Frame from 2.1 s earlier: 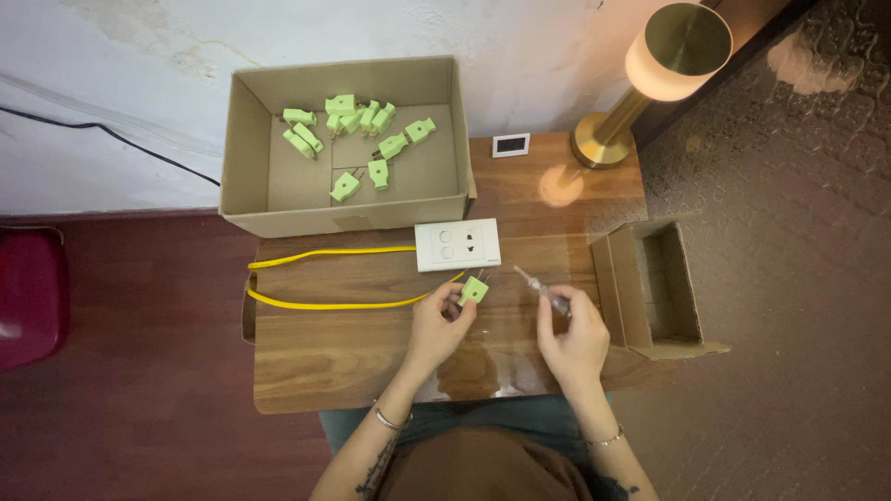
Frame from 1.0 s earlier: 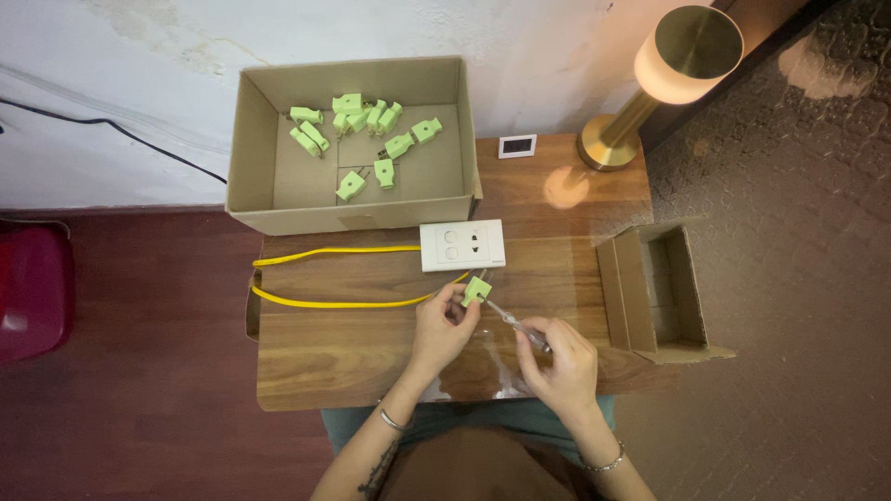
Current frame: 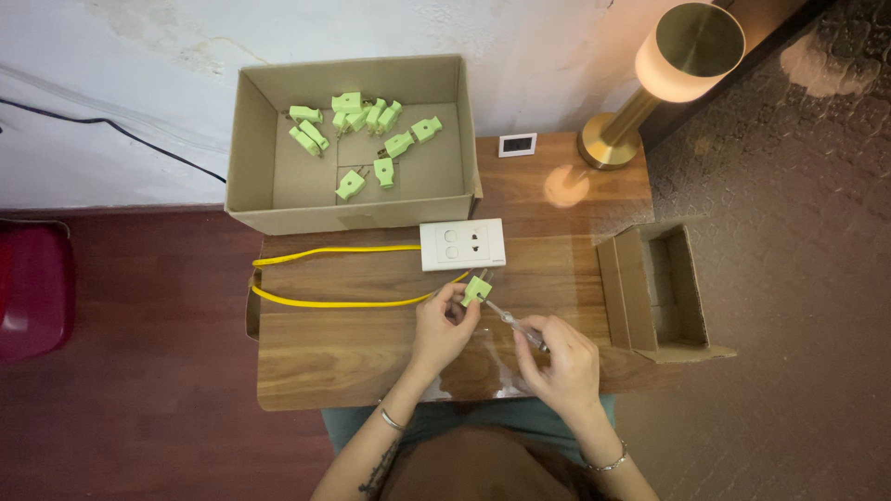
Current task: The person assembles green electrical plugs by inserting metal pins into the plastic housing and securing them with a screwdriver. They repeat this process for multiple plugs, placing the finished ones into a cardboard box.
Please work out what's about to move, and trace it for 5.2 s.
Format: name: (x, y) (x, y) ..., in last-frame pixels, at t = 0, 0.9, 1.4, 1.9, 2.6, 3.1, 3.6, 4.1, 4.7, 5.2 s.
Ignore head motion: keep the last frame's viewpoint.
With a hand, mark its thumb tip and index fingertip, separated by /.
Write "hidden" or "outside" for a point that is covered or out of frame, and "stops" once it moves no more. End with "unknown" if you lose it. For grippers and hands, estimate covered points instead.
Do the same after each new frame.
right hand: (520, 332)/(524, 329) (518, 332)/(521, 313) (529, 325)/(530, 307) (524, 333)/(519, 310) (526, 329)/(527, 316) (524, 325)/(526, 313) (523, 331)/(525, 323) (525, 330)/(532, 321) (523, 325)/(530, 310) (526, 332)/(524, 324)

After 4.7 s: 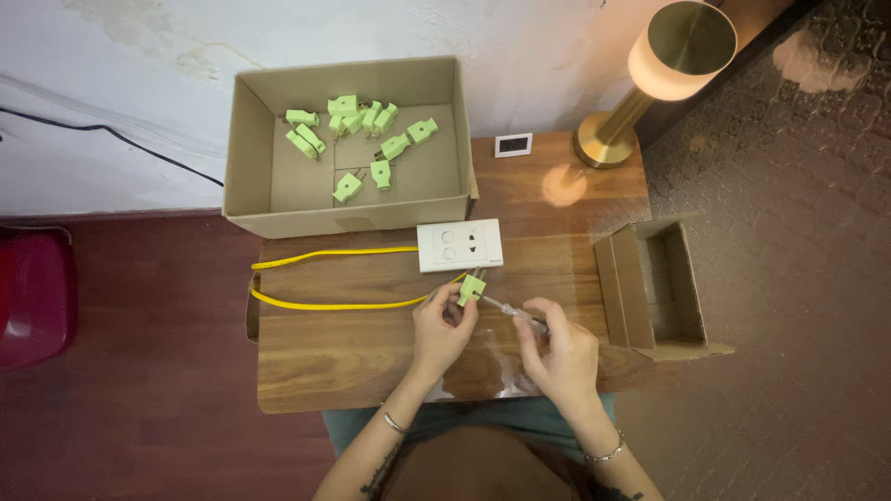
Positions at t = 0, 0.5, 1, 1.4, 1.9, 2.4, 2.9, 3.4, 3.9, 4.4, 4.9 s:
right hand: (520, 324)/(527, 309) (524, 331)/(521, 323) (523, 330)/(522, 324) (522, 332)/(519, 326) (520, 326)/(520, 316) (513, 325)/(523, 303) (520, 328)/(519, 317) (507, 333)/(514, 319) (514, 330)/(515, 324) (517, 327)/(522, 320) (513, 324)/(527, 313)

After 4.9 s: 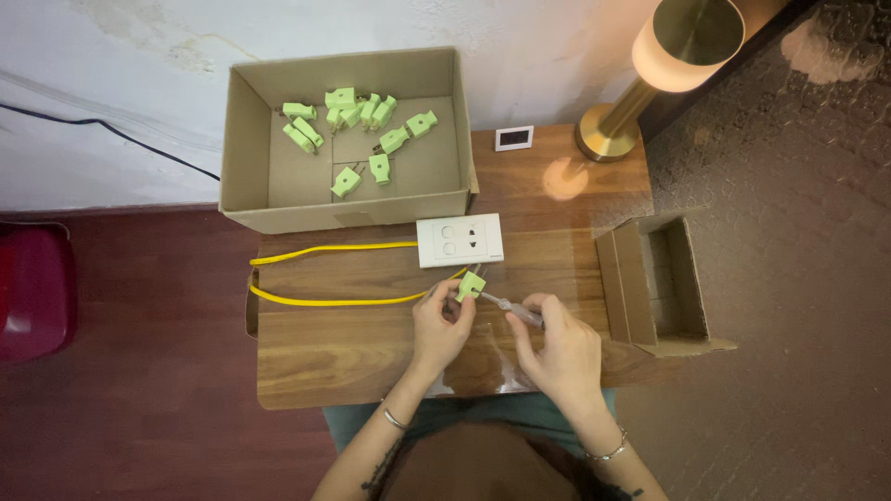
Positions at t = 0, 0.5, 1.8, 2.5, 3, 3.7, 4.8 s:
clear-handled screwdriver: (514, 308) (510, 307) (513, 309) (508, 312) (507, 311) (522, 308) (528, 266)
right hand: (513, 320)/(527, 310) (517, 319)/(518, 313) (513, 317)/(524, 313) (504, 318)/(512, 317) (503, 313)/(517, 318) (523, 310)/(532, 313) (523, 281)/(539, 273)

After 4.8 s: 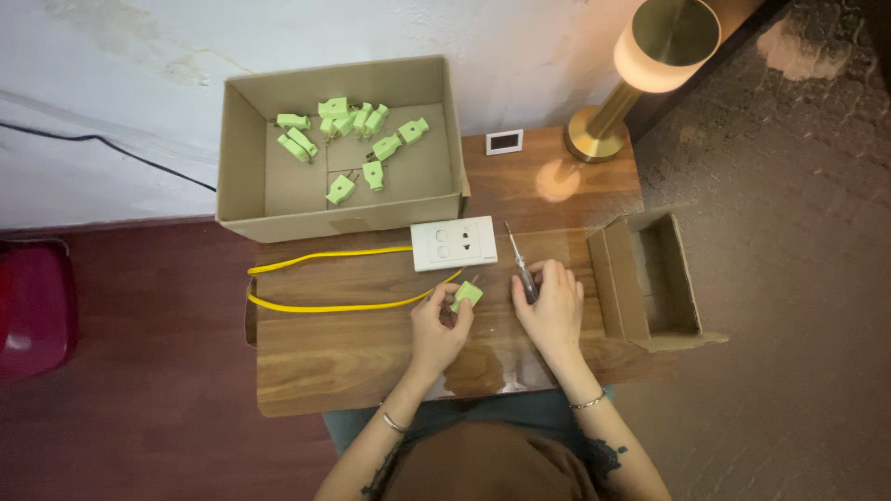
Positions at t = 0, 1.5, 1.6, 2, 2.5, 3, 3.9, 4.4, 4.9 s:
green electrical plug: (468, 295) hidden hidden hidden hidden (642, 329) stops
green electrical plug: (386, 146) (386, 146) (386, 146) (386, 146) (386, 146) (386, 146) (398, 129) (466, 244) (484, 298)
left hand: (466, 303)/(464, 297) (646, 313)/(654, 302) (647, 324)/(655, 321) (647, 326)/(647, 331) (649, 326)/(650, 332) (497, 180)/(499, 177) (391, 141)/(394, 127) (470, 259)/(463, 240) (479, 311)/(483, 288)
right hand: (516, 282)/(532, 273) (550, 272)/(551, 263) (550, 270)/(550, 261) (549, 268)/(548, 258) (547, 267)/(546, 258) (540, 268)/(541, 258) (546, 270)/(545, 260) (542, 272)/(542, 263) (539, 272)/(538, 265)

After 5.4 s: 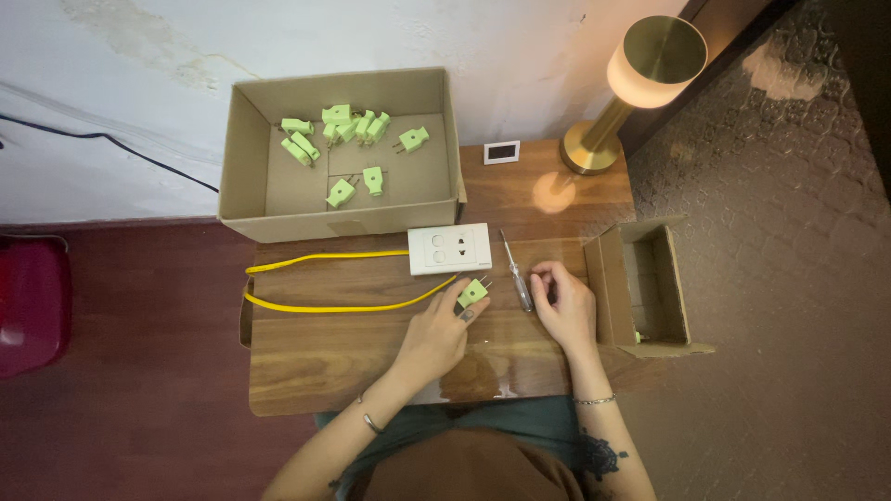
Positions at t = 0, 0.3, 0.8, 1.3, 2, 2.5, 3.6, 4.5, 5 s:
clear-handled screwdriver: (517, 274) (517, 274) (517, 274) (517, 274) (517, 274) (517, 271) (511, 283) (493, 277) (491, 278)
left hand: (459, 331)/(485, 302) (471, 313)/(471, 292) (483, 309)/(476, 286) stops
right hand: (536, 279)/(535, 273) (536, 279)/(534, 273) (535, 280)/(534, 272) (531, 280)/(532, 274) (524, 285)/(529, 275) (509, 288)/(527, 282) (490, 285)/(502, 280) (471, 280)/(488, 277) (476, 285)/(481, 278)

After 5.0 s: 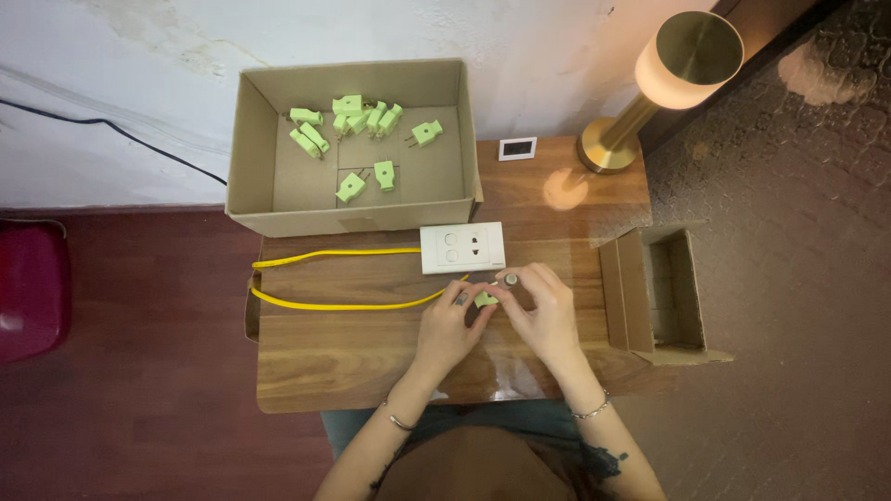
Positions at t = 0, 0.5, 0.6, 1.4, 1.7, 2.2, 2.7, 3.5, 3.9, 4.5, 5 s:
right hand: (492, 289)/(498, 282) (515, 299)/(492, 293) (520, 300)/(492, 283) (505, 289)/(486, 273) (487, 298)/(493, 281) (493, 294)/(490, 270) (501, 289)/(487, 284) (502, 288)/(486, 274) (492, 296)/(496, 278) (497, 294)/(491, 267) (499, 293)/(488, 285)

